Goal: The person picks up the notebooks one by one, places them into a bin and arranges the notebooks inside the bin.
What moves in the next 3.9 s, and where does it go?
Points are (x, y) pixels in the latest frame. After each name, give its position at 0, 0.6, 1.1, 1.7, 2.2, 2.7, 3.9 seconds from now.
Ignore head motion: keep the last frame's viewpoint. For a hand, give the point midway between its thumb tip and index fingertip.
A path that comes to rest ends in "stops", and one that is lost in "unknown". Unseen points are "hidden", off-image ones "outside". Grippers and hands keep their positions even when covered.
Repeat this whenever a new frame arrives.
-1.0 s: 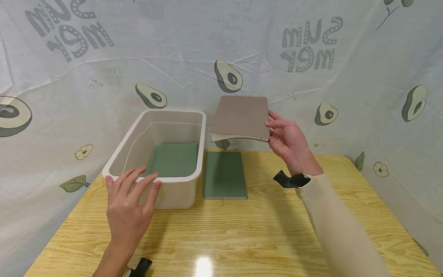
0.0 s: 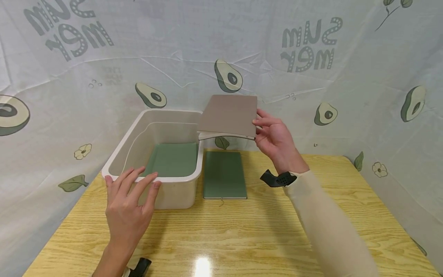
brown notebook: (229, 115) (215, 117) (196, 122) (174, 127) (165, 129) (164, 133) (172, 161)
right hand: (250, 113) (235, 114) (214, 117) (192, 122) (184, 123) (182, 125) (179, 128)

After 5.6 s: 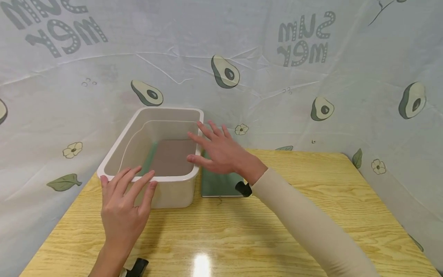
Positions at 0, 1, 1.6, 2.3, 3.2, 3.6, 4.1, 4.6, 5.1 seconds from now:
right hand: (184, 146) (215, 139) (229, 136) (221, 155) (215, 178) (215, 178) (216, 175) (215, 169) (226, 158)

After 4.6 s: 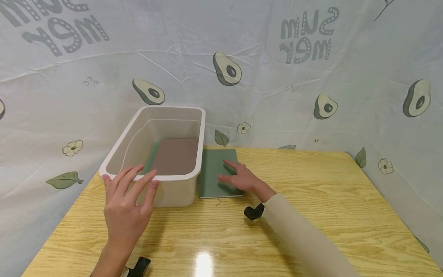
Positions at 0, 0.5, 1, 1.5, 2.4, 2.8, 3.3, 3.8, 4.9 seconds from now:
green notebook with ribbon bookmark: (221, 172) (219, 172) (219, 169) (218, 169) (222, 167) (227, 165) (233, 153) (238, 137) (238, 116)
right hand: (217, 167) (228, 157) (235, 156) (231, 161) (236, 162) (242, 161) (250, 150) (256, 135) (258, 115)

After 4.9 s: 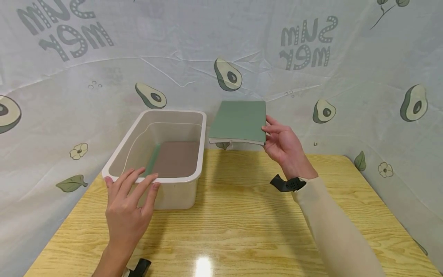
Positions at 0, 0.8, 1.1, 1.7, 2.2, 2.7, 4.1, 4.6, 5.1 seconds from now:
green notebook with ribbon bookmark: (239, 121) (232, 119) (224, 119) (198, 124) (179, 132) (172, 132) (177, 158) stops
right hand: (258, 120) (251, 118) (242, 118) (214, 120) (194, 124) (187, 124) (181, 129) (177, 127) (205, 142)

